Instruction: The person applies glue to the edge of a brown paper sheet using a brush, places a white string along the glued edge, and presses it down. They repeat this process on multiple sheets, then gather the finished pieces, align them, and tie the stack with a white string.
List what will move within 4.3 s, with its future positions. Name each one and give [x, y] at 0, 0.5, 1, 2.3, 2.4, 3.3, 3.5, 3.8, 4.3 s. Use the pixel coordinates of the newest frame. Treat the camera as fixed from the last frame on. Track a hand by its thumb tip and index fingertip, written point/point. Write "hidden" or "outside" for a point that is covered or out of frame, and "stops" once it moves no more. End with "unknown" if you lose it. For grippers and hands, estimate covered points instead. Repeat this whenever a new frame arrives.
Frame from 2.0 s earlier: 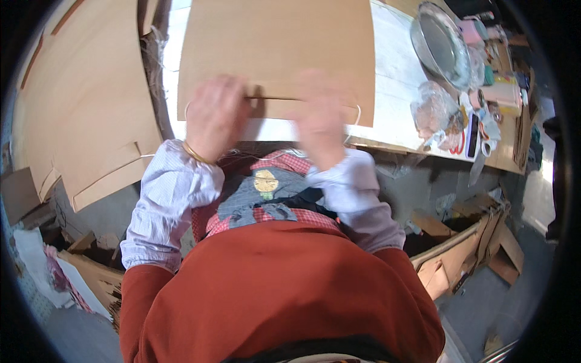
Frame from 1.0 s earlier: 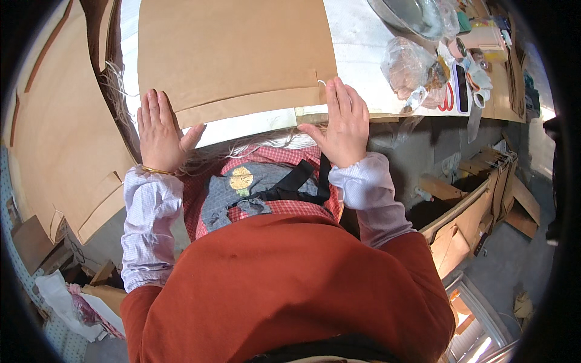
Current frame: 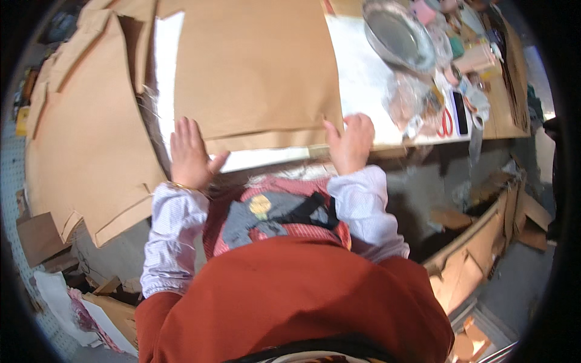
brown paper bag: [254, 64] [255, 64] [111, 118] [94, 127] stops
brown paper bag: hidden hidden hidden outside outside [243, 43] [250, 53] stops
glue brush with wrapped handle: [420, 118] [420, 118] [420, 118] hidden hidden [423, 113] [419, 118] [457, 72] [436, 53]
white string: [345, 138] [365, 156] [209, 158] [155, 190] stops
left hand: [225, 152]/[190, 121] [208, 147]/[202, 145] [102, 233]/[110, 235] [147, 112]/[125, 96] [147, 112]/[125, 95] [197, 147]/[190, 119] [234, 169]/[235, 141] [246, 198]/[249, 189] [228, 192]/[231, 185]
right hand: [332, 126]/[348, 120] [369, 132]/[362, 124] [213, 138]/[208, 126] outside outside [420, 125]/[416, 102] [424, 127]/[423, 107] [442, 72]/[445, 76] [430, 43]/[430, 56]

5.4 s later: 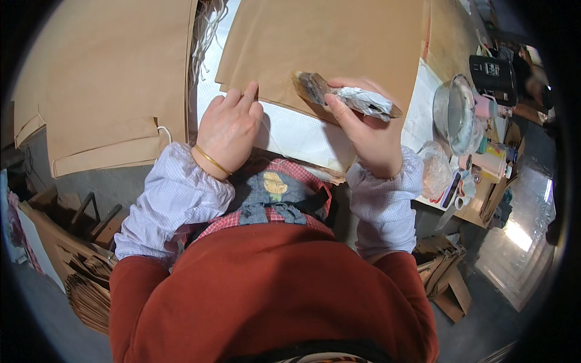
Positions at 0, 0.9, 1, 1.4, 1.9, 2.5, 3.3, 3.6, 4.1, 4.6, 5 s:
brown paper bag: [322, 50] [337, 62] [346, 67] [356, 72] [356, 72] [350, 61] [347, 57] [346, 49] [356, 31] outside [111, 26]
glue brush with wrapped handle: [348, 95] [448, 146] [459, 170] [436, 176] stops
white string: hidden [267, 133] [274, 137] [297, 193] [340, 103] [337, 103] [394, 135] [390, 136] [348, 134] [285, 135] [174, 149]
left hand: [246, 120]/[249, 107] [242, 111]/[244, 105] [249, 116]/[249, 113] [254, 170]/[253, 170] [253, 69]/[250, 61] [254, 79]/[264, 70] [305, 107]/[308, 73] [268, 86]/[241, 44] [241, 64]/[223, 54] [80, 151]/[87, 152] [44, 145]/[46, 148]
right hand: [322, 96]/[324, 84] [437, 144]/[437, 137] [449, 169]/[455, 161] [320, 200]/[309, 189] [387, 130]/[389, 129] [379, 132]/[390, 128] [330, 114]/[355, 88] [376, 124]/[397, 122] [403, 148]/[403, 133] [294, 120]/[296, 102] [203, 171]/[187, 148]

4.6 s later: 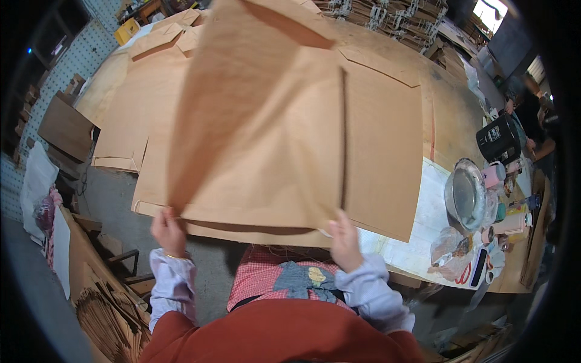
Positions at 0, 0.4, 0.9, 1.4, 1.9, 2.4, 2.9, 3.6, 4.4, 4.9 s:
brown paper bag: [259, 123] [209, 128] [239, 160] stops
brown paper bag: [377, 141] [377, 141] [377, 141] [377, 141] [350, 173] [356, 176] [355, 175] [376, 190] [364, 178] [363, 174]
glue brush with wrapped handle: [451, 254] [451, 254] [451, 255] [375, 213] [397, 209] [441, 225] [401, 207] [453, 256] stops
white string: [324, 232] [248, 229] [247, 222] [247, 222] [247, 222] [247, 222] [247, 222] hidden hidden hidden
white string: hidden hidden hidden hidden hidden hidden hidden [303, 263] [353, 203] [349, 203]
left hand: [169, 206]/[172, 210] [127, 184]/[127, 187] [294, 257]/[300, 250] [287, 253]/[290, 245] [297, 216]/[298, 208] [292, 212]/[292, 205] [294, 212]/[293, 206] [306, 257]/[307, 255] [297, 182]/[299, 176] [302, 198]/[308, 187]
right hand: [332, 224]/[334, 212] [264, 250]/[254, 234] [449, 268]/[454, 249] [375, 205]/[374, 209] [392, 198]/[397, 210] [446, 211]/[442, 217] [400, 195]/[402, 206] [335, 276]/[328, 273] [402, 224]/[408, 217] [391, 222]/[393, 215]

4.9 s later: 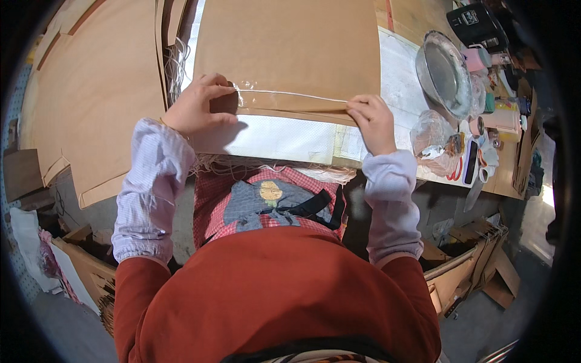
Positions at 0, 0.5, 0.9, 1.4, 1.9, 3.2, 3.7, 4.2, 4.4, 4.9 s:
brown paper bag: [289, 53] [288, 48] [295, 38] [281, 25] [94, 66] [107, 92] stops
brown paper bag: hidden hidden hidden hidden [290, 39] [290, 39] [290, 39] [290, 39] [278, 53] [284, 64]
glue brush with wrapped handle: [441, 149] [441, 149] [441, 149] [441, 149] [441, 149] [476, 104] [479, 112] [271, 93] [267, 91] [360, 99]
white string: [290, 93] [371, 108] [370, 109] [294, 117] [213, 134] [163, 156] stops
left hand: [226, 106]/[230, 90] [246, 90]/[245, 71] [236, 93]/[209, 69] [219, 102]/[216, 111] [78, 194]/[87, 194] [230, 172]/[231, 169] [229, 176]/[228, 170] [214, 153]/[212, 144] [223, 134]/[221, 126] [221, 134]/[220, 125]
right hand: [351, 108]/[352, 99] [310, 99]/[324, 72] [358, 104]/[378, 99] [388, 122]/[385, 112] [211, 119]/[209, 104] [471, 93]/[470, 101] [479, 105]/[478, 112] [266, 104]/[265, 90] [259, 96]/[260, 89] [356, 95]/[360, 102]

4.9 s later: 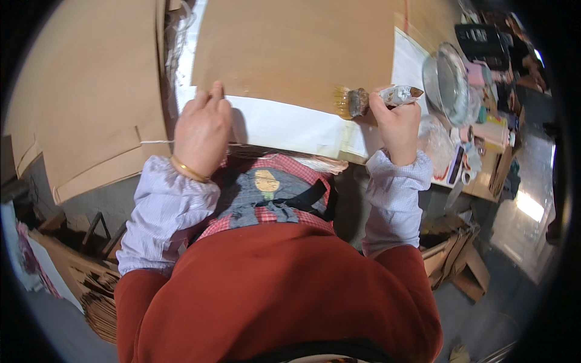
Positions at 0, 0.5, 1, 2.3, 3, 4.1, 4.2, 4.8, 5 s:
brown paper bag: [295, 47] [306, 47] [347, 60] [311, 43] [305, 39] [326, 8] [334, 6] [106, 26] [76, 59]
glue brush with wrapped handle: [377, 98] [447, 123] [439, 152] stops
white string: hidden [222, 130] [244, 173] [294, 83] hidden hidden hidden [264, 121] [182, 128]
left hand: [219, 116]/[218, 106] [215, 123]/[214, 119] [225, 175]/[229, 170] [224, 89]/[232, 75] [219, 61]/[211, 58] [227, 69]/[199, 40] [220, 66]/[192, 39] [65, 177]/[76, 179] [44, 176]/[47, 174]
right hand: [372, 93]/[373, 100] [436, 132]/[440, 121] [307, 191]/[294, 183] [358, 110]/[361, 101] [359, 91]/[372, 84] [389, 107]/[392, 95] [401, 112]/[401, 96] [268, 96]/[265, 74] [171, 111]/[166, 89]

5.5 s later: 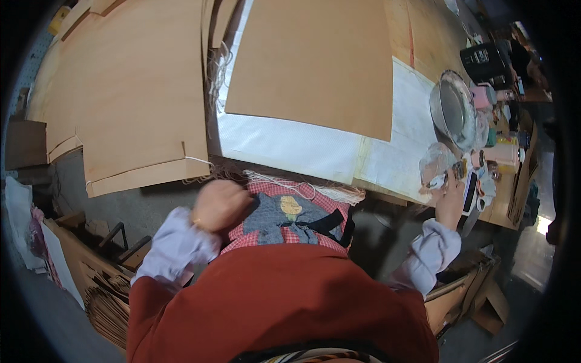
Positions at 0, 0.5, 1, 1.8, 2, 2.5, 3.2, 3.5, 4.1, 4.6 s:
brown paper bag: [313, 59] [313, 59] [302, 64] [325, 73] [328, 76] [328, 76] [320, 75] [319, 69] [314, 67] [321, 49]
glue brush with wrapped handle: [447, 176] [420, 163] [293, 92] [461, 168] [449, 176] stops
white string: hidden hidden [273, 155] [265, 147] [279, 183] [320, 122] [318, 111] [321, 111] [353, 118] [378, 124]
left hand: [243, 204]/[243, 198] [254, 190]/[260, 185] [248, 132]/[245, 126] [248, 130]/[245, 130] [255, 187]/[259, 190] [225, 102]/[232, 95] [233, 91]/[235, 80] [244, 104]/[257, 93] [247, 88]/[237, 86] [273, 115]/[242, 77]
right hand: [442, 191]/[450, 171] [430, 153]/[429, 157] [289, 85]/[298, 96] [456, 168]/[463, 160] [422, 181]/[425, 167] [400, 157]/[395, 149] [379, 128]/[387, 122] [372, 131]/[384, 125] [368, 112]/[374, 107] [366, 126]/[389, 122]

